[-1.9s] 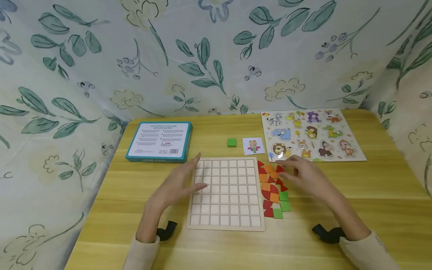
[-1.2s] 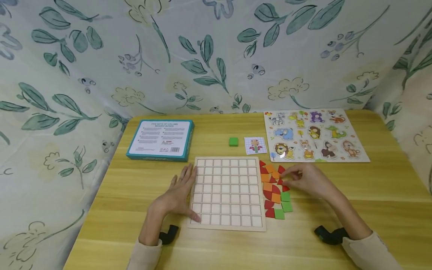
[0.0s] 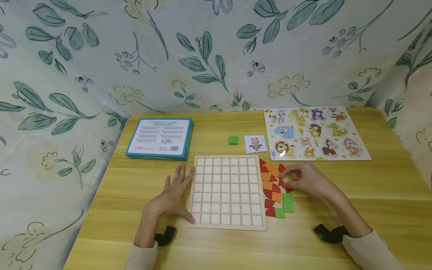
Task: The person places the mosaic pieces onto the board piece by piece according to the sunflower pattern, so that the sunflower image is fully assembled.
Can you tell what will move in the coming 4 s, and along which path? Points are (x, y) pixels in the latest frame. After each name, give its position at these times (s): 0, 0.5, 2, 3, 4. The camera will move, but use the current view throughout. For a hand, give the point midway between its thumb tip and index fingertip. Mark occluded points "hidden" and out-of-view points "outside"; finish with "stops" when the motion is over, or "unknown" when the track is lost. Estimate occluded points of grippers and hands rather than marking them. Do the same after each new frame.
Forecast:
red triangle tile: (281, 183) (281, 183) (260, 177) (235, 172) (234, 170)
right hand: (285, 183) (285, 183) (263, 179) (237, 173) (236, 171)

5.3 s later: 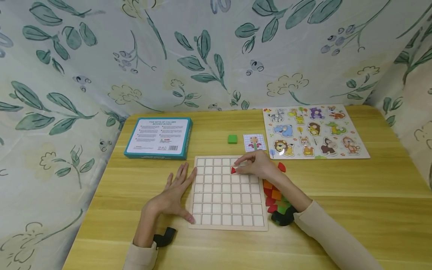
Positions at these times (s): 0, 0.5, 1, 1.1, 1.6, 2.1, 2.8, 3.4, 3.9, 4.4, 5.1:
orange square tile: hidden hidden (269, 164) (269, 164) (273, 169) (275, 172) (277, 175) (278, 177) (278, 177) (279, 178) (237, 167)
right hand: (240, 168) (271, 167) (273, 164) (273, 165) (278, 169) (279, 172) (281, 176) (281, 178) (281, 178) (282, 179) (240, 170)

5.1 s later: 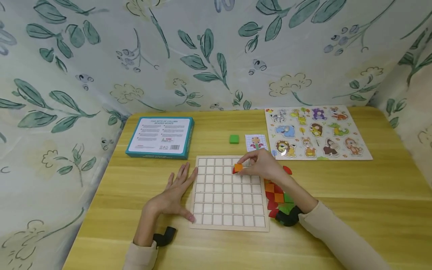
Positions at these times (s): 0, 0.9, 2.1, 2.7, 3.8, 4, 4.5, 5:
orange square tile: (238, 167) (228, 170) stops
red triangle tile: (275, 180) (275, 180) (275, 180) (275, 181) (266, 169) (247, 166) (220, 170) (220, 170)
right hand: (242, 170) (231, 171) (280, 170) (280, 178) (270, 170) (252, 168) (224, 172) (223, 172)

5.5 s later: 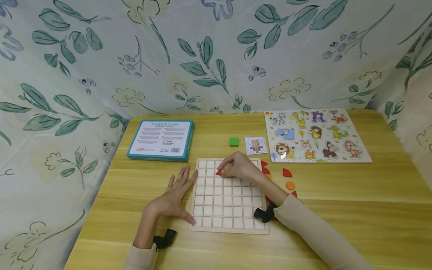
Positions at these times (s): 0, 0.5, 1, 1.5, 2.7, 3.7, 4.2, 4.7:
orange square tile: (267, 179) (267, 179) (267, 179) (267, 179) (267, 179) (270, 179) (262, 176) (238, 181)
right hand: (222, 174) (222, 173) (234, 169) (271, 171) (274, 178) (277, 180) (269, 179) (244, 184)

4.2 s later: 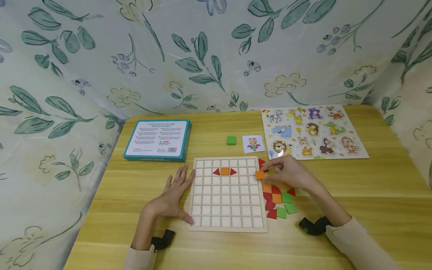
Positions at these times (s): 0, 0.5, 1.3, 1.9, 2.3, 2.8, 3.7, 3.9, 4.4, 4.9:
orange square tile: (260, 175) (236, 180) stops
orange round tile: (288, 183) (288, 183) (288, 183) (288, 183) (288, 183) (288, 183) (283, 182) (280, 181) (279, 181) (252, 178)
right hand: (267, 177) (243, 182) (239, 181) (238, 181) (254, 175) (283, 179) (287, 182) (284, 181) (283, 182) (256, 180)

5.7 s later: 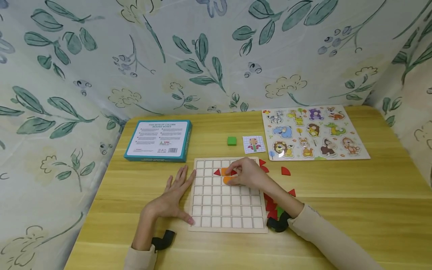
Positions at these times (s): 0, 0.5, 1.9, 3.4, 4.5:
orange square tile: (268, 189) (268, 189) (268, 189) (268, 183) (258, 176)
right hand: (229, 180) (228, 181) (275, 186) (272, 184) (263, 179)

